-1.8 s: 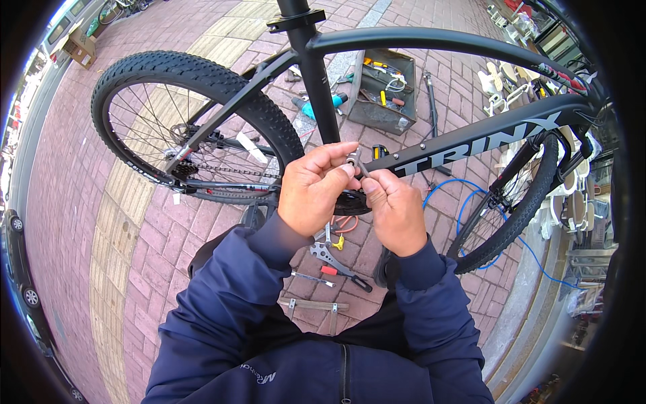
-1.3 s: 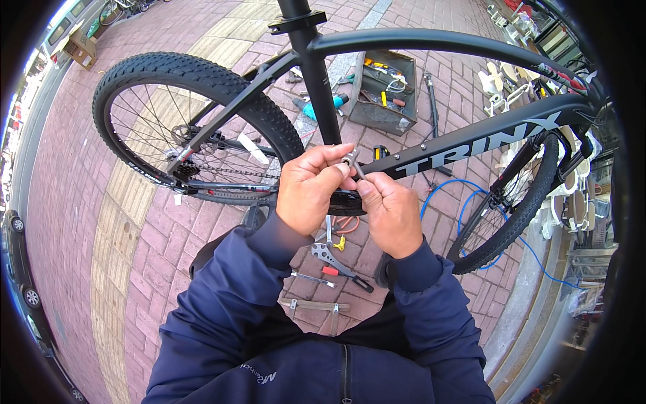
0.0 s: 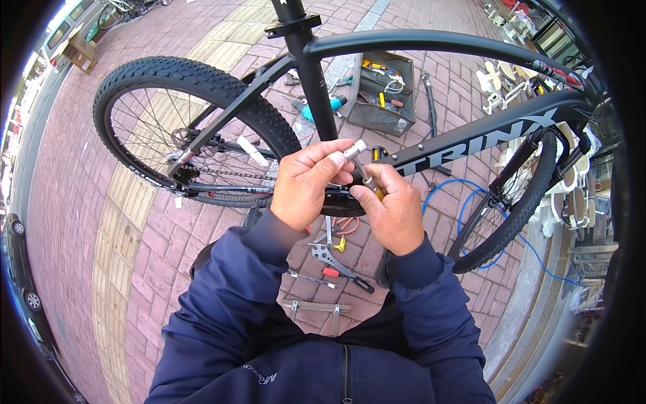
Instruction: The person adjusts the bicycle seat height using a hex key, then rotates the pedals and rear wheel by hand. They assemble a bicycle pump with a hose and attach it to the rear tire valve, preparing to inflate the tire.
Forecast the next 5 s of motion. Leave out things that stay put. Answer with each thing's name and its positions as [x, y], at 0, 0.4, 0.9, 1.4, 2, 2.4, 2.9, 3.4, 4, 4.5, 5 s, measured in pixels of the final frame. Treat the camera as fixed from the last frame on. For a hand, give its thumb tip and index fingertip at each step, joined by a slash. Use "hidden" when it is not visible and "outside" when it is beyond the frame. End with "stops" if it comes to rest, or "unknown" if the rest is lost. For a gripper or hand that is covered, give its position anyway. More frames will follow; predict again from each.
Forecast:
yellow inflator hose with metal chuck: [369, 183] [376, 182] [375, 184] [374, 187] [363, 182] [362, 180] [309, 150] [286, 128] [278, 132] [272, 142] [271, 143]
blue air hose with red coupler: [454, 181] [456, 180] [457, 180] [457, 180] [459, 181] [459, 181] [385, 205] [377, 206] [375, 198] [377, 193] [377, 198]
left hand: [336, 155]/[349, 143] [341, 153]/[350, 156] [336, 150]/[351, 180] [333, 146]/[347, 168] [353, 169]/[359, 157] [347, 165]/[351, 145] [259, 119]/[264, 102] [350, 189]/[351, 159] [348, 183]/[345, 157] [346, 185]/[344, 155] [348, 189]/[344, 158]
right hand: [358, 182]/[366, 174] [365, 185]/[373, 175] [362, 187]/[371, 175] [360, 191]/[366, 176] [358, 195]/[360, 186] [360, 200]/[364, 189] [376, 215]/[374, 194] [368, 217]/[358, 192] [368, 215]/[361, 185] [366, 209]/[369, 177] [351, 209]/[363, 176]

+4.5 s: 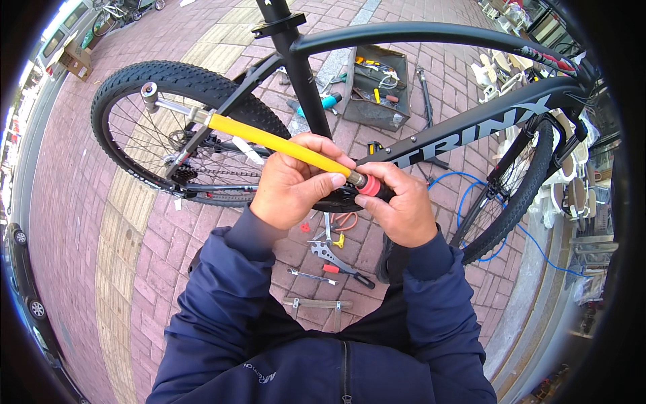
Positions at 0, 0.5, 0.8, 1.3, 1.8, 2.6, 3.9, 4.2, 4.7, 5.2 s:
yellow inflator hose with metal chuck: [264, 139] [263, 140] [257, 138] [237, 119] [253, 151] [258, 158] [237, 160] [238, 161] [233, 170] [233, 170]
blue air hose with red coupler: [370, 186] [370, 191] [366, 193] [347, 199] [396, 205] [384, 200] [396, 220] [410, 228] [406, 228] [412, 229]
left hand: [339, 179]/[335, 149] [341, 183]/[335, 152] [338, 183]/[331, 152] [308, 152]/[310, 135] [332, 206]/[337, 190] [335, 204]/[346, 194] [323, 190]/[327, 173] stops
right hand: [361, 203]/[362, 170] [344, 202]/[355, 169] [342, 196]/[355, 179] [323, 210]/[341, 189] [359, 199]/[381, 199] [359, 212]/[371, 184] [383, 251]/[386, 194] [399, 263]/[395, 205] [398, 258]/[393, 204] [402, 251]/[394, 203]

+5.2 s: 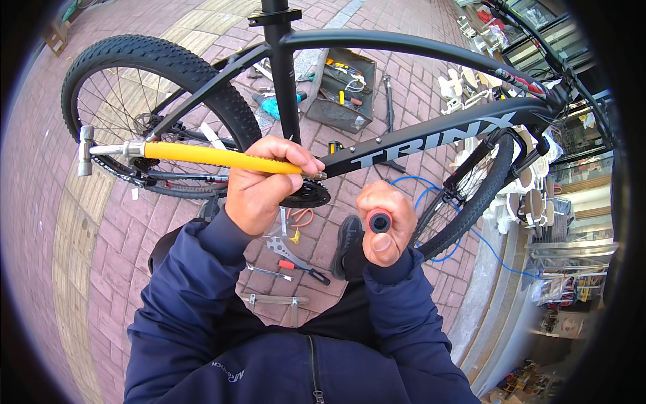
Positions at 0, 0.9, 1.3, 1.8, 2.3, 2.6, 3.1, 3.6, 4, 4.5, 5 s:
yellow inflator hose with metal chuck: [205, 156] [227, 145] [205, 150] [196, 138] [188, 136] [185, 137] [199, 130] [189, 121] [189, 117] [206, 164] [198, 163]
blue air hose with red coupler: [380, 221] [342, 190] [329, 202] [316, 199] [307, 204] [301, 209] [302, 212] [299, 196] [304, 190] [325, 194] [326, 196]
left hand: [292, 180]/[300, 163] [310, 183]/[315, 166] [278, 174]/[313, 156] [210, 123]/[241, 146] [219, 118]/[232, 161] [218, 124]/[231, 165] [240, 129]/[242, 172] [226, 111]/[231, 152] [232, 111]/[242, 136] [309, 210]/[315, 177] [310, 211]/[311, 162]
right hand: [372, 241]/[361, 197] [323, 199]/[333, 176] [309, 216]/[315, 189] [296, 211]/[305, 182] [283, 211]/[297, 183] [279, 215]/[295, 196] [274, 221]/[293, 201] [281, 210]/[296, 184] [297, 204]/[307, 187] [317, 204]/[339, 184] [321, 210]/[345, 188]

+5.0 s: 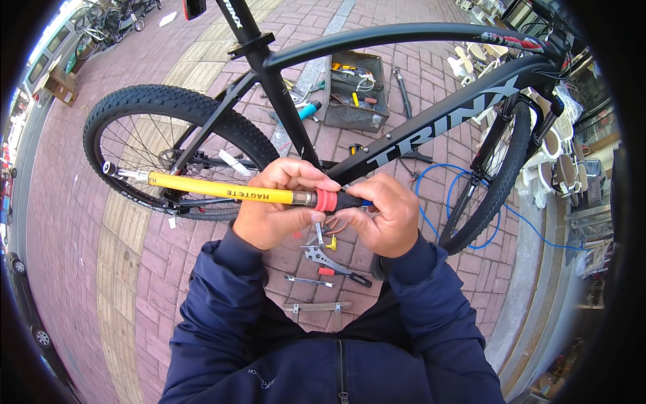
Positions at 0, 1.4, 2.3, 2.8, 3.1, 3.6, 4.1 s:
yellow inflator hose with metal chuck: [214, 189] [212, 194] [202, 187] [197, 186] [196, 190] [198, 197] [195, 188]
blue air hose with red coupler: [337, 201] [331, 199] [316, 196] [316, 202] [313, 204] [317, 205] [310, 192]
left hand: [324, 218]/[317, 171] [316, 216]/[309, 178] [297, 209]/[295, 178] [291, 217]/[290, 184] [289, 222]/[288, 189] [294, 225]/[291, 194] [288, 212]/[283, 180]
right hand: [335, 215]/[354, 191] [343, 210]/[352, 187] [350, 206]/[357, 190] [351, 213]/[359, 204] [346, 216]/[354, 199] [350, 211]/[358, 192] [360, 199]/[362, 189]

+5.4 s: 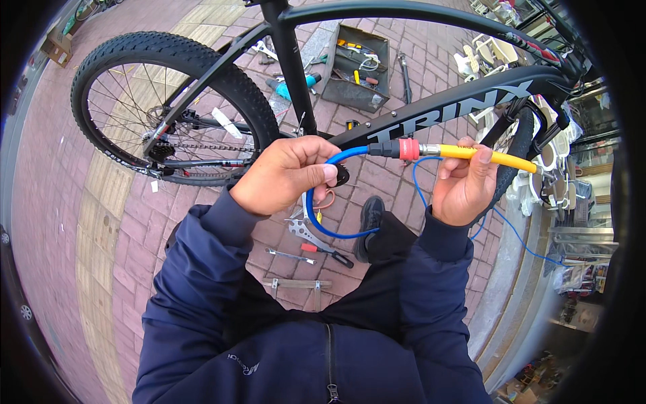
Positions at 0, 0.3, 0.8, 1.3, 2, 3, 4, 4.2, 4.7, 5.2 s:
yellow inflator hose with metal chuck: [497, 158] [496, 154] [492, 156] [514, 161] [511, 165] [509, 161] [506, 166] [506, 167] [490, 168] [490, 179]
blue air hose with red coupler: [392, 148] [402, 169] [402, 170] [443, 156] [440, 164] [438, 158] [424, 171] [425, 171] [397, 181] [396, 182]
left hand: [334, 172]/[344, 164] [336, 186]/[350, 180] [338, 184]/[350, 185] [338, 179]/[352, 166] [336, 182]/[347, 167] [320, 192]/[352, 165] [327, 185]/[344, 178] [330, 188]/[346, 181] [344, 194]/[353, 190] [343, 192]/[348, 183]
right hand: [490, 154]/[474, 148] [495, 154]/[476, 152] [469, 167]/[452, 141] [489, 157]/[468, 147] [480, 160]/[469, 153] [474, 151]/[465, 149] [462, 166]/[457, 159] [462, 166]/[457, 159] [438, 179]/[435, 164] [439, 189]/[434, 168]

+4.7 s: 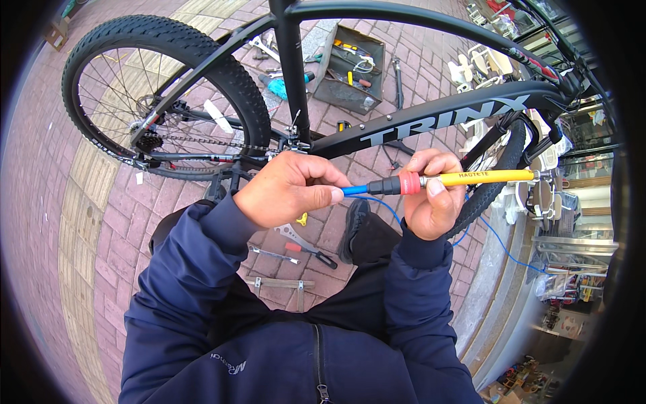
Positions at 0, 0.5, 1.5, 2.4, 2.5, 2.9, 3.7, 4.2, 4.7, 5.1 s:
yellow inflator hose with metal chuck: [485, 177] [484, 188] [405, 131] [172, 161] [170, 162] [172, 160] [179, 159] [180, 154] [157, 133] [161, 119]
blue air hose with red coupler: [392, 185] [391, 186] [330, 199] [304, 170] [304, 172] [301, 177] [309, 185] [308, 195] [278, 166] [266, 178]
left hand: [337, 196]/[346, 192] [336, 193]/[342, 185] [326, 214]/[334, 193] [308, 187]/[304, 152] [306, 189]/[302, 154] [298, 197]/[295, 159] [307, 204]/[306, 171] [308, 213]/[308, 181] [277, 189]/[274, 150] [263, 201]/[266, 156]
right hand: [433, 186]/[430, 170] [434, 195]/[429, 174] [340, 183]/[347, 182] [344, 188]/[350, 177] [348, 188]/[355, 176] [360, 193]/[363, 180] [350, 198]/[355, 185] [343, 208]/[350, 204] [354, 203]/[353, 190] [346, 231]/[352, 225]

